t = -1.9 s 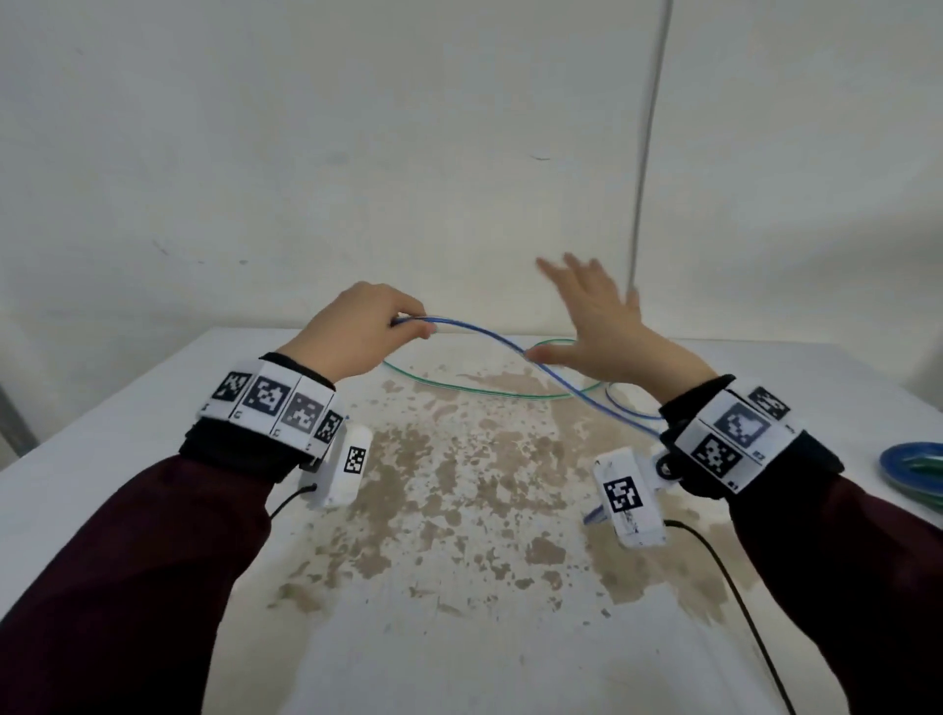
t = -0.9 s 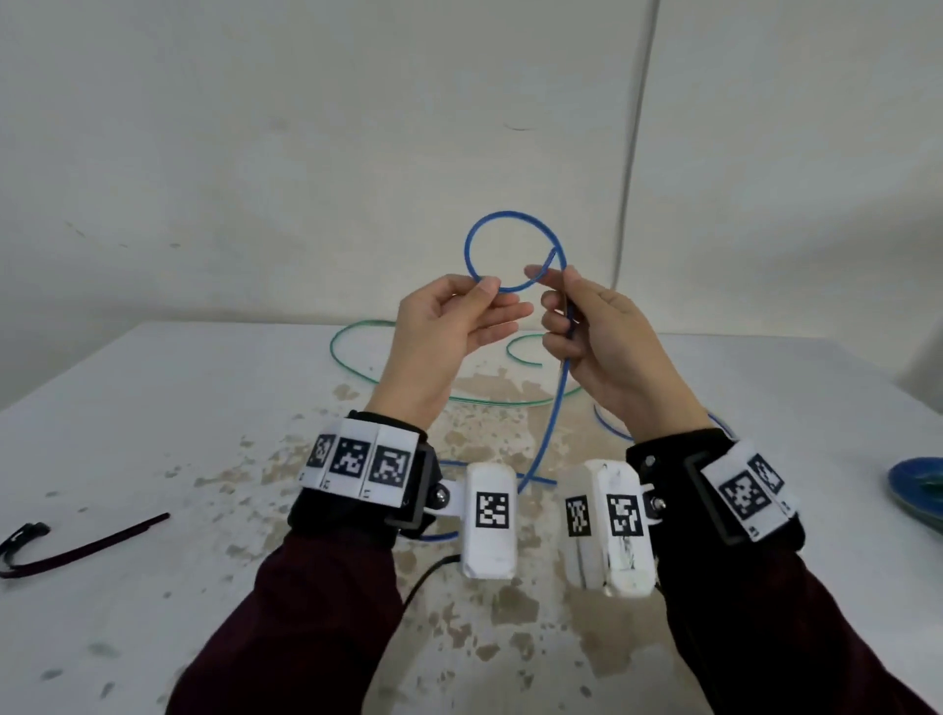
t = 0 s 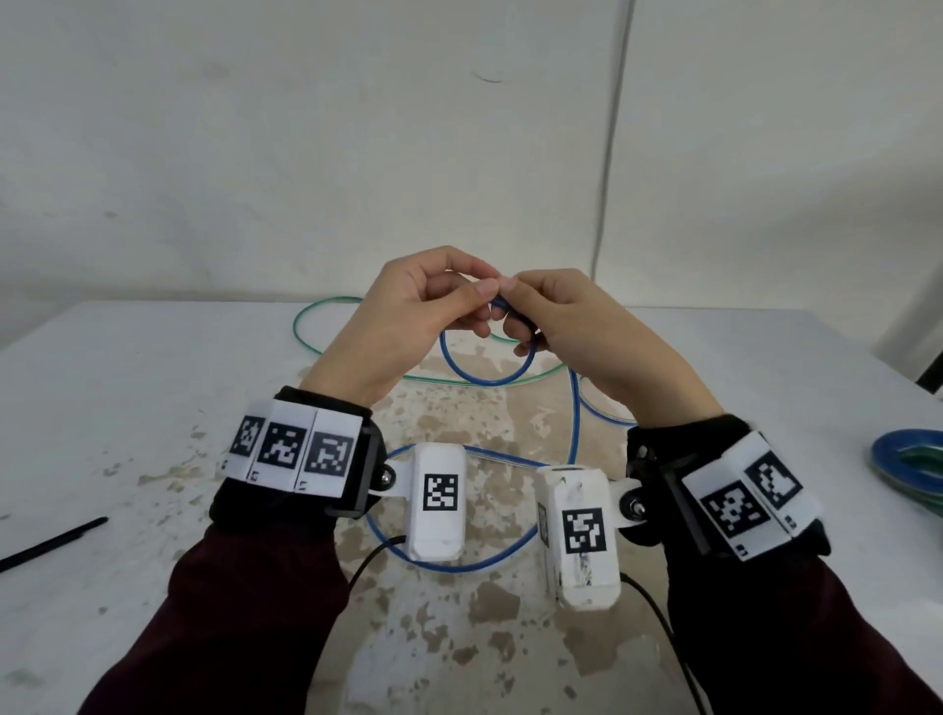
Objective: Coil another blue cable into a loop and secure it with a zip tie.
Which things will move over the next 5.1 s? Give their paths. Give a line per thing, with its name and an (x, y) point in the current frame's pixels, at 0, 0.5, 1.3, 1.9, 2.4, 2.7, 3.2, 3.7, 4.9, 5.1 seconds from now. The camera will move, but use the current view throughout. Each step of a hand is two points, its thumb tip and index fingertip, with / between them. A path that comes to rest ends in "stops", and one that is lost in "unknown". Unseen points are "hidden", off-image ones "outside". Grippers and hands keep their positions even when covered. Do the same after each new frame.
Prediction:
blue cable: (508, 377) (528, 377) (507, 309) (493, 280) (504, 345) (533, 369) (511, 345) (504, 360) (500, 304) (495, 297)
left hand: (489, 286)/(498, 284) (498, 299)/(505, 318) (467, 247)/(466, 289) (442, 218)/(449, 268) (478, 242)/(472, 307) (503, 287)/(507, 323) (486, 249)/(466, 296) (483, 256)/(483, 312) (436, 219)/(450, 262) (428, 215)/(442, 258)
right hand: (500, 278)/(485, 323) (509, 280)/(520, 327) (531, 274)/(499, 306) (497, 258)/(488, 291) (507, 260)/(512, 304) (513, 274)/(524, 321) (513, 251)/(519, 298) (501, 263)/(500, 313) (512, 256)/(489, 287) (513, 246)/(487, 274)

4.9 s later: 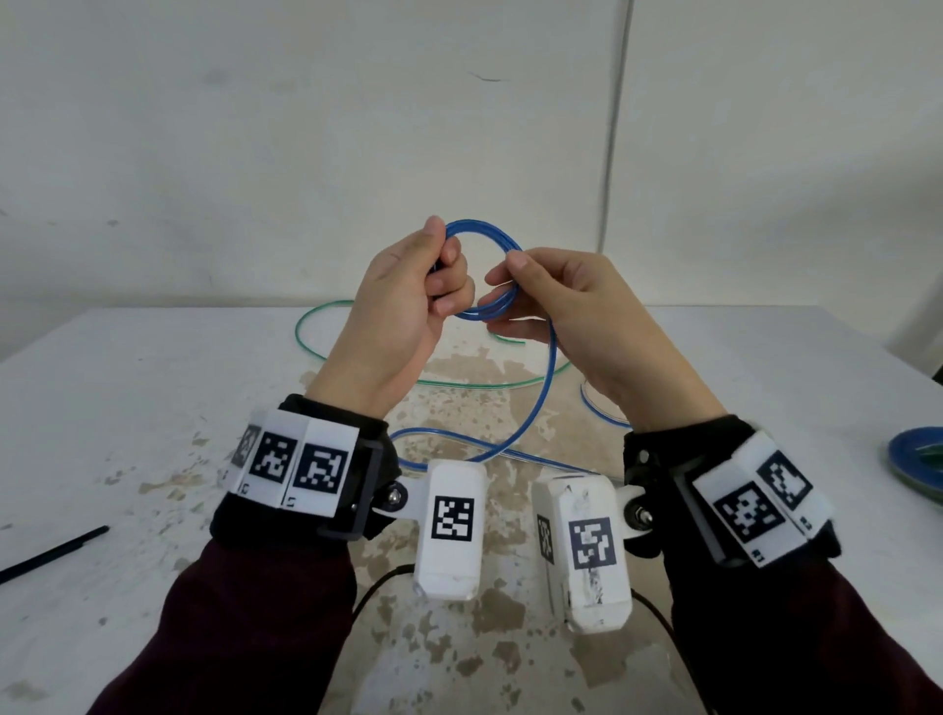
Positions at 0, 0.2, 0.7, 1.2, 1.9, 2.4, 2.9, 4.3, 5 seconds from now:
blue cable: (500, 305) (494, 298) (479, 298) (488, 333) (501, 361) (504, 307) (491, 359) (504, 306) (487, 342)
left hand: (432, 219)/(447, 263) (425, 215)/(439, 259) (413, 205)/(413, 250) (459, 235)/(436, 283) (481, 255)/(478, 316) (441, 219)/(450, 265) (473, 242)/(465, 306) (454, 203)/(445, 263) (478, 232)/(473, 288)
right hand: (511, 255)/(488, 287) (512, 245)/(485, 274) (501, 263)/(461, 292) (509, 239)/(468, 291) (505, 253)/(511, 307) (514, 242)/(485, 282) (505, 253)/(488, 308) (516, 238)/(480, 278) (519, 229)/(505, 279)

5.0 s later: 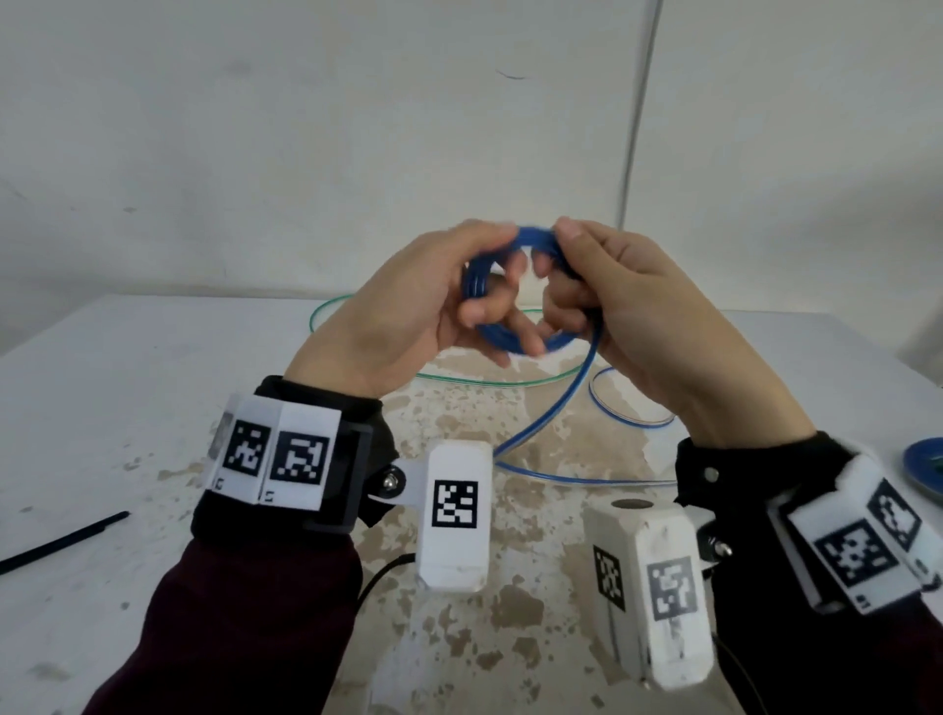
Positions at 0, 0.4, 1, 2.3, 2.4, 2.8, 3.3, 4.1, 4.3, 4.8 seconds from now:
blue cable: (519, 339) (525, 323) (526, 311) (533, 330) (535, 330) (533, 293) (539, 345) (554, 335) (537, 382) (530, 362)
left hand: (514, 229)/(509, 285) (489, 207)/(493, 264) (474, 181)/(473, 245) (506, 210)/(503, 268) (504, 209)/(498, 267) (471, 185)/(474, 249) (490, 247)/(502, 255) (528, 243)/(528, 236) (528, 271)/(525, 288) (514, 274)/(506, 298)
right hand: (554, 228)/(540, 277) (558, 219)/(525, 274) (552, 221)/(505, 264) (565, 216)/(539, 270) (565, 214)/(536, 268) (553, 223)/(502, 261) (556, 232)/(554, 291) (574, 236)/(547, 288) (542, 260)/(540, 316) (542, 268)/(504, 317)

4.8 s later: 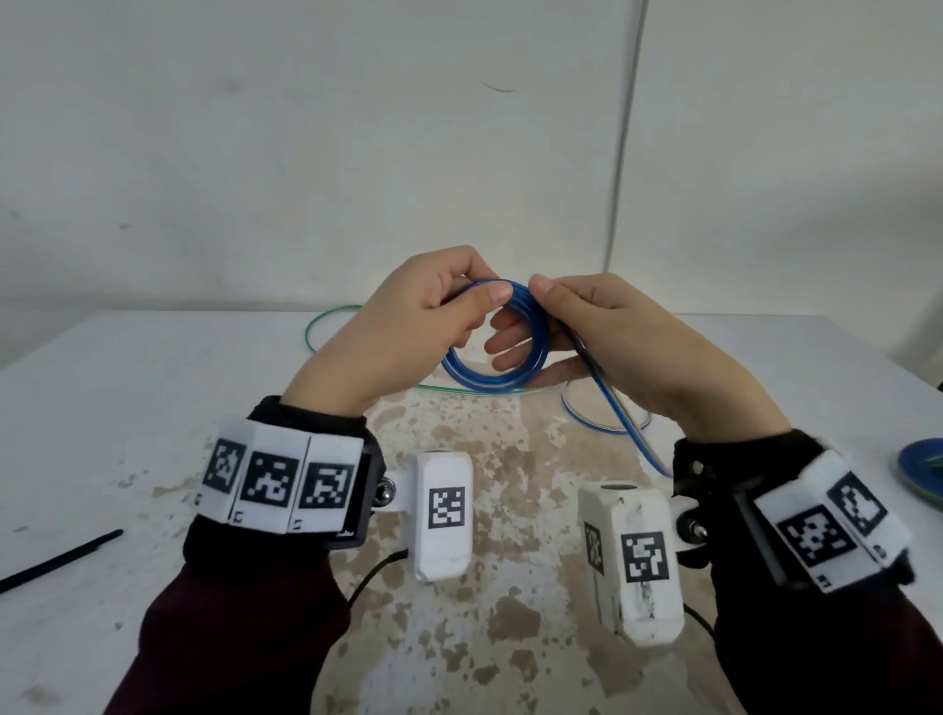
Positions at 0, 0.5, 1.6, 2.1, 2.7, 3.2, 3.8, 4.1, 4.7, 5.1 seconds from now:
blue cable: (522, 373) (511, 350) (512, 389) (506, 374) (509, 375) (503, 363) (515, 382) (527, 372) (494, 384) (495, 347)
left hand: (503, 286)/(495, 310) (488, 238)/(492, 263) (508, 291)/(498, 333) (497, 285)/(468, 328) (491, 257)/(477, 309) (468, 246)/(465, 299) (512, 258)/(491, 312) (498, 249)/(490, 306) (491, 256)/(465, 315) (462, 217)/(459, 281)
right hand: (531, 280)/(494, 328) (542, 247)/(513, 291) (526, 275)/(506, 328) (532, 280)/(498, 322) (526, 261)/(494, 311) (536, 261)/(512, 298) (532, 248)/(532, 311) (548, 249)/(536, 303) (513, 260)/(502, 321) (534, 243)/(512, 285)

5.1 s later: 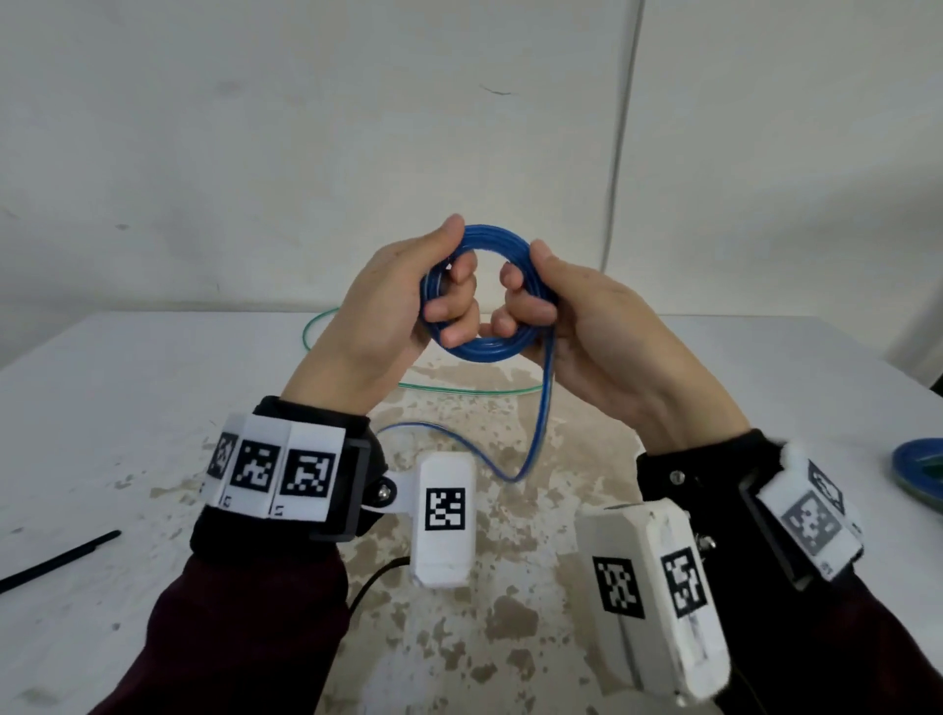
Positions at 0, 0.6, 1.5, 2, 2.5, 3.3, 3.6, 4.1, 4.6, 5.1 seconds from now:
blue cable: (492, 348) (488, 334) (486, 401) (494, 393) (496, 339) (514, 347) (518, 369) (522, 381) (516, 343) (522, 367)
left hand: (460, 219)/(456, 282) (444, 209)/(451, 270) (485, 280)/(458, 337) (500, 274)/(489, 332) (453, 217)/(458, 273) (489, 216)/(487, 271) (507, 230)/(491, 295) (510, 246)/(495, 309) (477, 211)/(486, 270) (505, 226)/(489, 294)
right hand: (531, 244)/(509, 286) (530, 254)/(494, 283) (506, 280)/(485, 335) (514, 268)/(497, 330) (531, 260)/(486, 290) (559, 216)/(536, 281) (552, 224)/(531, 280) (549, 243)/(530, 293) (564, 221)/(525, 268) (547, 247)/(514, 284)

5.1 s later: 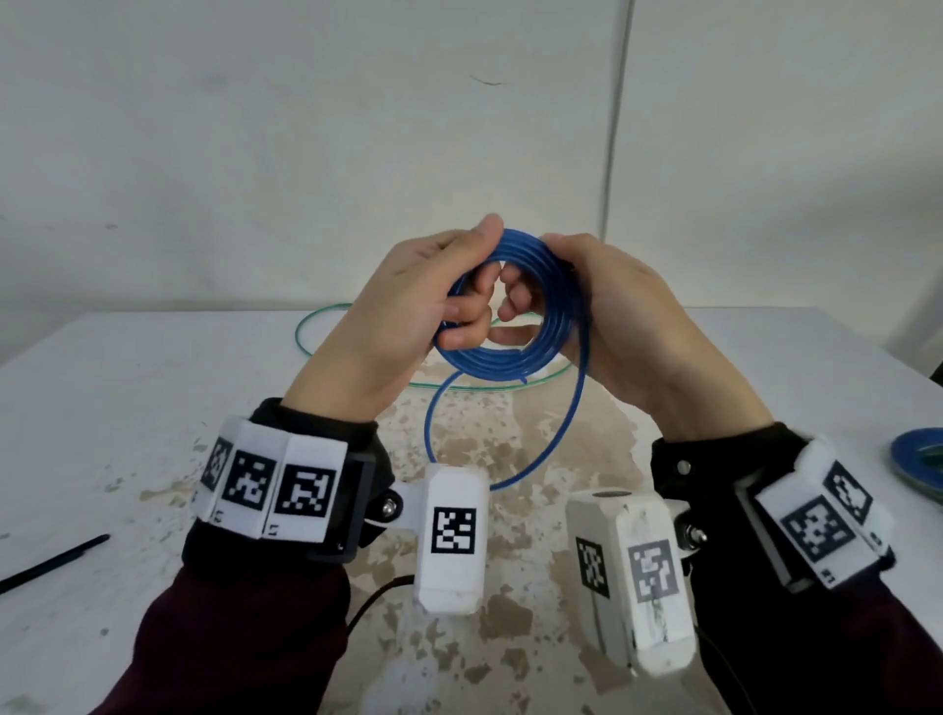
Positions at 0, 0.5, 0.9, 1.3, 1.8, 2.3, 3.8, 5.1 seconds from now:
blue cable: (511, 363) (517, 340) (492, 346) (497, 375) (505, 372) (489, 339) (471, 356) (508, 376)
left hand: (491, 218)/(476, 289) (467, 209)/(482, 278) (459, 201)/(445, 271) (475, 230)/(455, 295) (481, 220)/(475, 294) (449, 195)/(444, 267) (443, 208)/(436, 280) (478, 245)/(489, 296)
right hand: (536, 239)/(502, 277) (562, 220)/(505, 251) (531, 241)/(491, 266) (531, 235)/(492, 274) (532, 219)/(519, 284) (539, 223)/(479, 266) (522, 239)/(473, 283) (544, 232)/(521, 288)

